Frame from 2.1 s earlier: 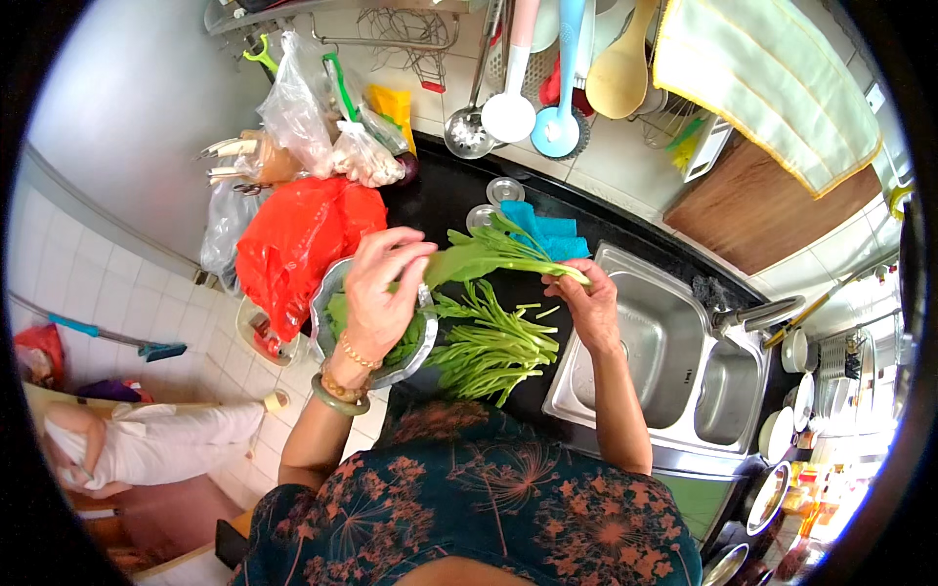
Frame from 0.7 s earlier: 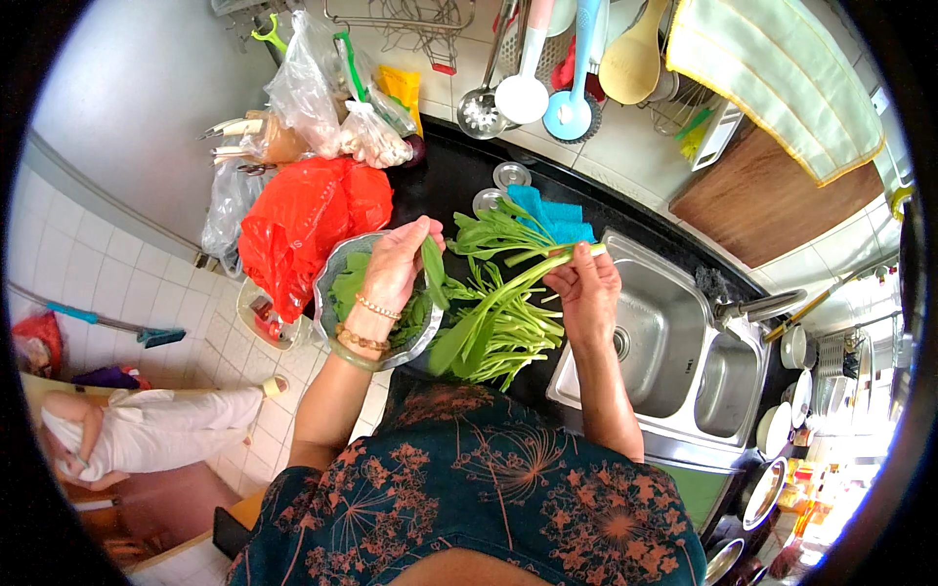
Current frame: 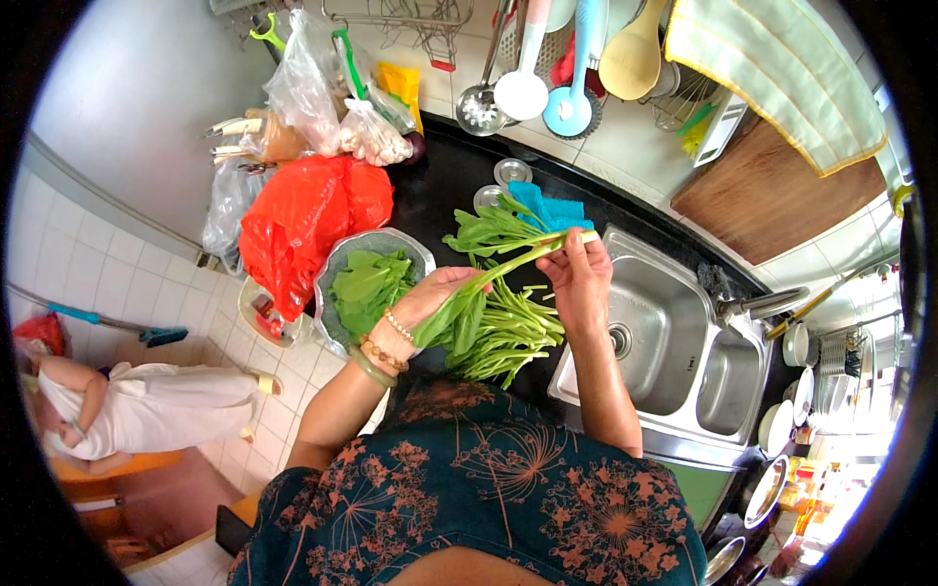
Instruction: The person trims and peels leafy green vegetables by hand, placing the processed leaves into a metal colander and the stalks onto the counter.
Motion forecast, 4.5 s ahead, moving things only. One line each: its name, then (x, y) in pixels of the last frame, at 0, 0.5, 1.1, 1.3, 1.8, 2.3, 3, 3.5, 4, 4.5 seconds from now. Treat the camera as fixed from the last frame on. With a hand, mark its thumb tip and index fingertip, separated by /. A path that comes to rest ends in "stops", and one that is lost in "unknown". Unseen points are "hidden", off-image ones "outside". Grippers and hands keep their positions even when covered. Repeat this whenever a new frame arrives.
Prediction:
leafy green vegetable stalk: (501, 270) (518, 263) (516, 265) (502, 264) (510, 285) (520, 271) (498, 335) hidden hidden hidden
leafy green vegetable stalk: (495, 233) (495, 233) (495, 233) (495, 233) (495, 233) (495, 233) (495, 233) (495, 233) (497, 231) (484, 268)
handful of torn green leaves: (447, 311) (455, 283) (449, 295) (444, 304) (449, 317) (445, 291) (383, 285) hidden hidden hidden
left hand: (480, 277)/(490, 285) (482, 286)/(474, 279) (468, 272)/(469, 281) (459, 264)/(466, 272) (485, 289)/(490, 298) (473, 284)/(472, 288) (397, 253)/(399, 254) (397, 263)/(400, 264) (423, 242)/(425, 234) (458, 248)/(454, 246)
right hand: (578, 233)/(565, 232) (597, 232)/(594, 238) (580, 238)/(572, 240) (568, 244)/(559, 250) (576, 246)/(563, 246) (586, 254)/(578, 258) (535, 344)/(537, 338) (565, 269)/(576, 258) (558, 248)/(561, 243) (539, 269)/(540, 261)

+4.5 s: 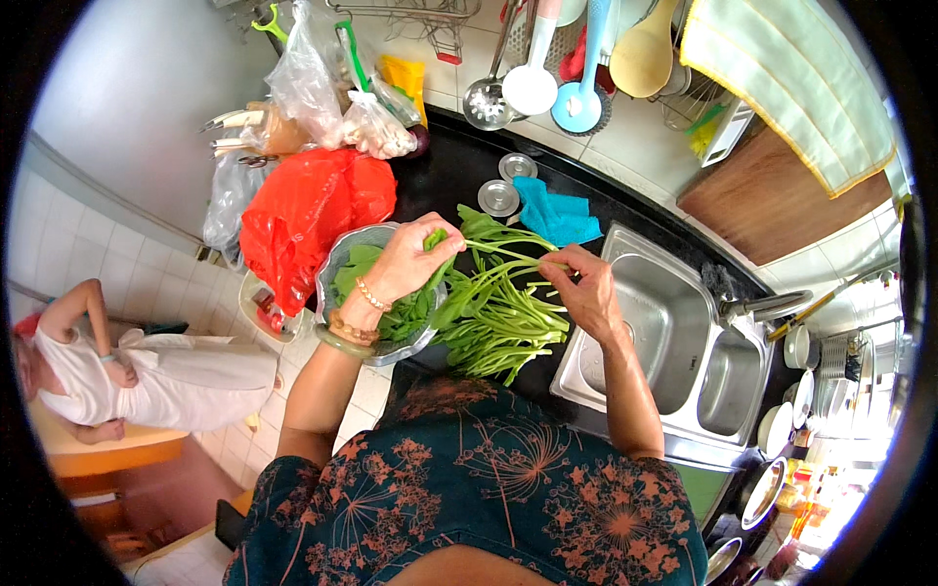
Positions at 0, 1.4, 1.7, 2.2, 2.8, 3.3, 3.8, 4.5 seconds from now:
leafy green vegetable stalk: (491, 270) (486, 273) (486, 275) (491, 268) (493, 268) (489, 267) (496, 264) (516, 294)
handful of torn green leaves: (434, 242) (438, 284) (449, 292) (435, 304) (455, 338) (431, 306) (434, 305) (396, 279)
left hand: (463, 245)/(459, 243) (460, 267)/(471, 275) (470, 288)/(485, 289) (437, 271)/(448, 276) (474, 280)/(487, 298) (437, 262)/(445, 270) (465, 289)/(463, 289) (413, 281)/(389, 249)
right hand: (545, 268)/(545, 260) (545, 250)/(541, 249) (539, 251)/(534, 250) (557, 246)/(554, 243) (545, 249)/(541, 249) (551, 251)/(554, 246) (538, 268)/(544, 259) (549, 293)/(558, 281)

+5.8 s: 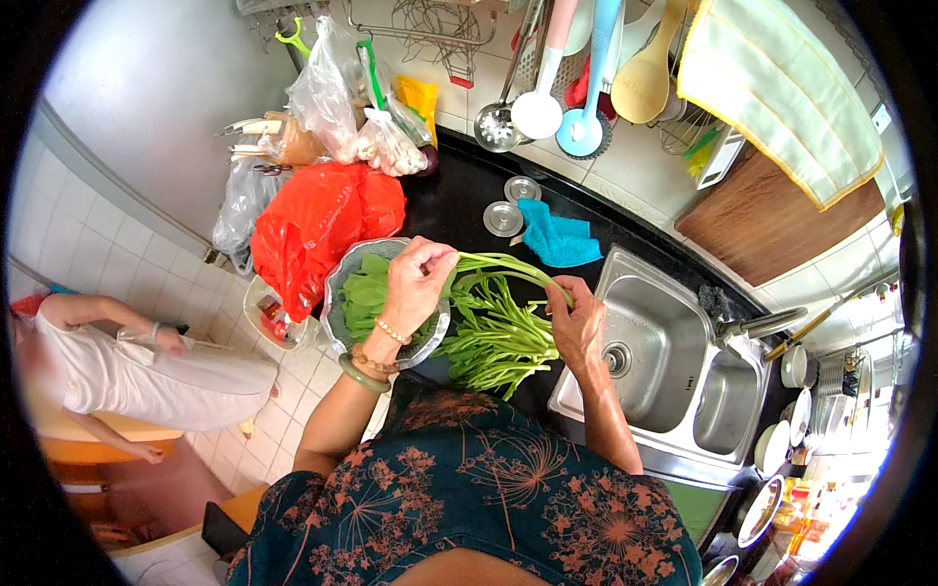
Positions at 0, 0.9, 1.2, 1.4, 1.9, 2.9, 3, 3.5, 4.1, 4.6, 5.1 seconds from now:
leafy green vegetable stalk: (491, 261) (490, 265) (489, 279) (487, 273) (511, 240) (524, 244) (523, 244) (540, 245) (517, 263) (503, 265) (535, 271)
bunch of green stem pieces: hidden hidden hidden hidden hidden hidden hidden hidden hidden (471, 303) (432, 264)
left hand: (455, 260)/(452, 258) (452, 257)/(453, 248) (459, 258)/(457, 252) (437, 228)/(443, 232) (448, 256)/(440, 251) (450, 246)/(450, 243) (473, 262)/(473, 259) (435, 246)/(439, 252) (471, 298)/(472, 282) (488, 314)/(485, 311) (450, 276)/(454, 275)
right hand: (552, 286)/(554, 284) (576, 283)/(575, 278) (572, 291)/(571, 288) (566, 292)/(562, 295) (562, 275)/(558, 284) (571, 277)/(565, 288) (568, 274)/(560, 287) (562, 284)/(552, 300) (519, 303)/(507, 309) (504, 309)/(484, 329) (532, 303)/(518, 325)

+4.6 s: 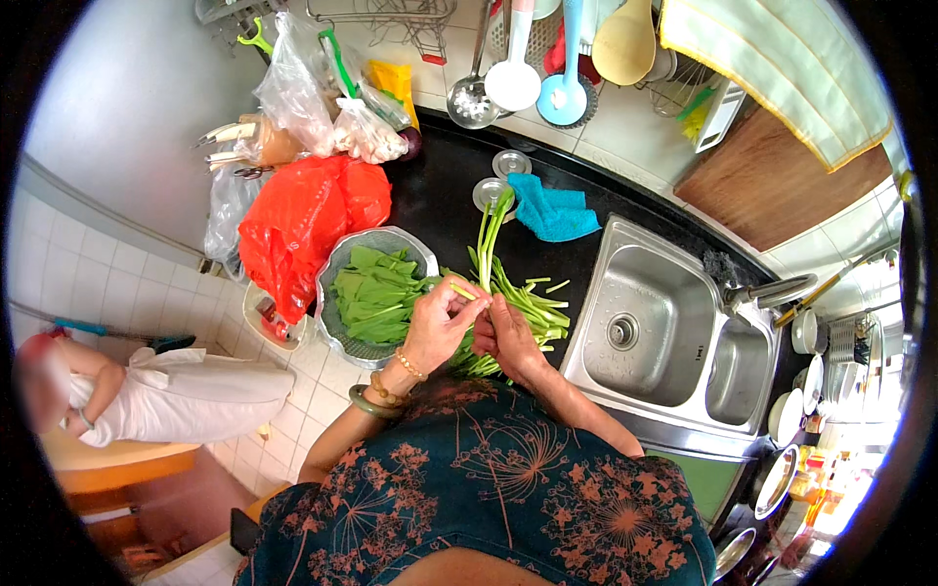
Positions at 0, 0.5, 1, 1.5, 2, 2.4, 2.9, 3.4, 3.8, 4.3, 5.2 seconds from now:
leafy green vegetable stalk: (487, 252) (522, 255) (481, 272) (499, 262) (477, 263) (489, 267) (497, 263) (501, 262) (495, 277) (504, 285) (534, 240)
bunch of green stem pieces: (462, 290) (417, 254) (460, 267) (460, 294) (424, 276) (452, 264) (444, 266) (429, 256) (466, 274) (457, 271) (447, 232)
left hand: (481, 301)/(478, 297) (436, 265)/(440, 264) (476, 281)/(482, 284) (483, 291)/(481, 289) (447, 265)/(457, 273) (462, 257)/(472, 255) (465, 268)/(467, 273) (446, 252)/(446, 255) (490, 277)/(481, 283) (480, 269)/(479, 276) (446, 212)/(447, 216)
right hand: (498, 293)/(479, 315) (527, 284)/(514, 309) (491, 311)/(479, 321) (514, 282)/(496, 307) (513, 285)/(504, 316) (510, 291)/(493, 315) (489, 287)/(482, 305) (493, 291)/(483, 281) (495, 289)/(489, 292) (505, 281)/(492, 293) (538, 262)/(538, 260)

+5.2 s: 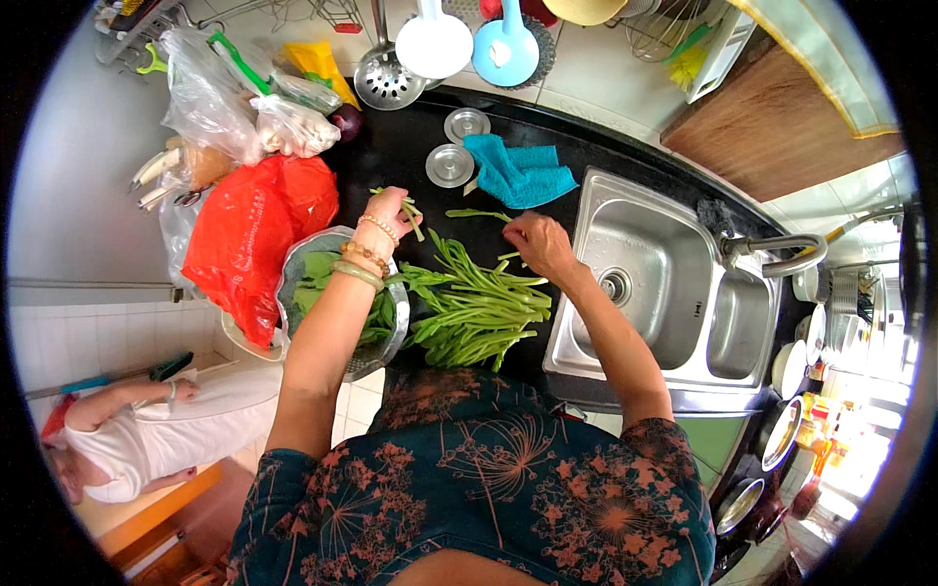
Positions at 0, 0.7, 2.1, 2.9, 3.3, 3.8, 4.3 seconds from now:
leafy green vegetable stalk: (498, 217) (488, 242) stops
leafy green vegetable stalk: hidden (474, 279) (453, 265) (458, 290) (456, 279) (448, 273) (468, 288)
bunch of green stem pieces: hidden hidden hidden (429, 270) (417, 279) (401, 266) (424, 276)
left hand: (401, 189)/(404, 193) (391, 203)/(388, 191) (460, 301)/(462, 297) (447, 288)/(465, 284) (455, 298)/(455, 295) (423, 274)/(429, 263) (456, 296)/(453, 294)
right hand: (509, 235)/(509, 231) (505, 266)/(505, 261) (467, 314)/(465, 326) (465, 345)/(453, 347) (470, 309)/(469, 316) (471, 316)/(474, 304) (460, 313)/(463, 310)

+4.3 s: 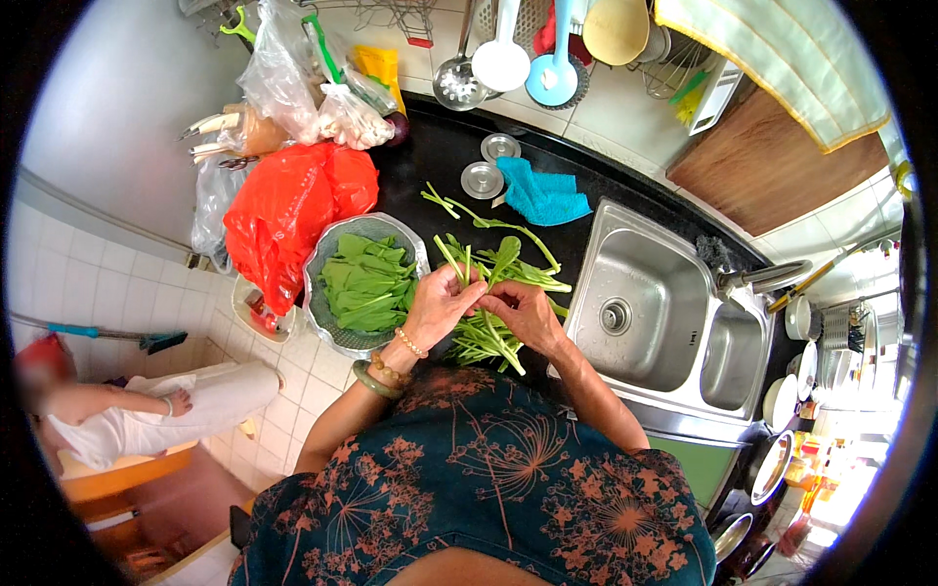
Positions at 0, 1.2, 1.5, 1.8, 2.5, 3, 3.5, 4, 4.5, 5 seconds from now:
leafy green vegetable stalk: (525, 231) (548, 236) (547, 240) (551, 233) (562, 240) stops
leafy green vegetable stalk: (497, 272) (517, 232) stops
leafy green vegetable stalk: hidden hidden hidden hidden (523, 278) (506, 261) (502, 257) (532, 264) (500, 258) (516, 262)
bunch of green stem pieces: (456, 262) (444, 205) hidden hidden hidden hidden hidden hidden hidden hidden
bunch of green stem pieces: hidden hidden hidden hidden hidden hidden hidden (458, 267) (471, 267) (441, 258)
left hand: (483, 284)/(479, 283) (445, 200)/(440, 198) (464, 207)/(465, 196) (455, 225)/(455, 212) (508, 305)/(507, 292) (519, 287)/(514, 284) (499, 305)/(491, 306) (470, 279)/(478, 285) (500, 286)/(501, 284) (462, 263)/(470, 265)
right hand: (483, 300)/(486, 301) (542, 241)/(544, 233) (545, 247)/(549, 236) (552, 238)/(551, 225) (554, 277)/(553, 272) (539, 288)/(546, 280) (501, 320)/(503, 320) (511, 327)/(497, 339) (496, 315)/(494, 318) (510, 307)/(496, 325)

